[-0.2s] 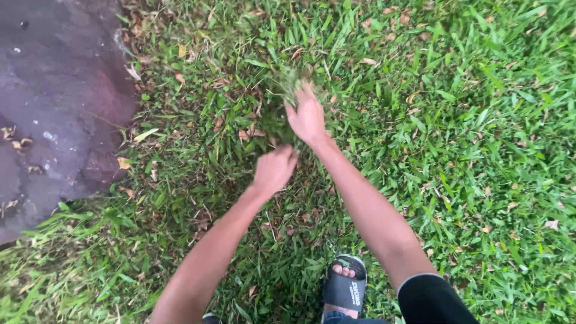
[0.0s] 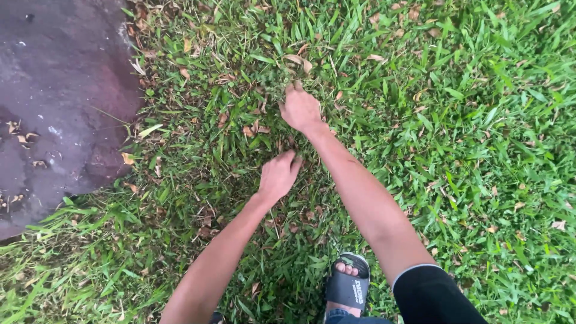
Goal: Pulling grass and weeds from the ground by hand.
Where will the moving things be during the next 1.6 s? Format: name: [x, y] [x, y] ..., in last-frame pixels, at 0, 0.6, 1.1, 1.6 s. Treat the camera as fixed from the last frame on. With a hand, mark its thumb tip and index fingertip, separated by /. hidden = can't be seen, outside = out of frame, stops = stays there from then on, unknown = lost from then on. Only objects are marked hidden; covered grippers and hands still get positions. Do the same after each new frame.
clump of grass and weeds with dry leaves: [293, 81] [322, 102] [342, 127] [332, 129]
left hand: [298, 158]/[292, 161] [286, 146]/[279, 144] [301, 92]/[285, 62] [286, 107]/[274, 104]
right hand: [282, 104]/[290, 94] [311, 115]/[308, 121] [329, 141]/[333, 138] [315, 147]/[324, 140]

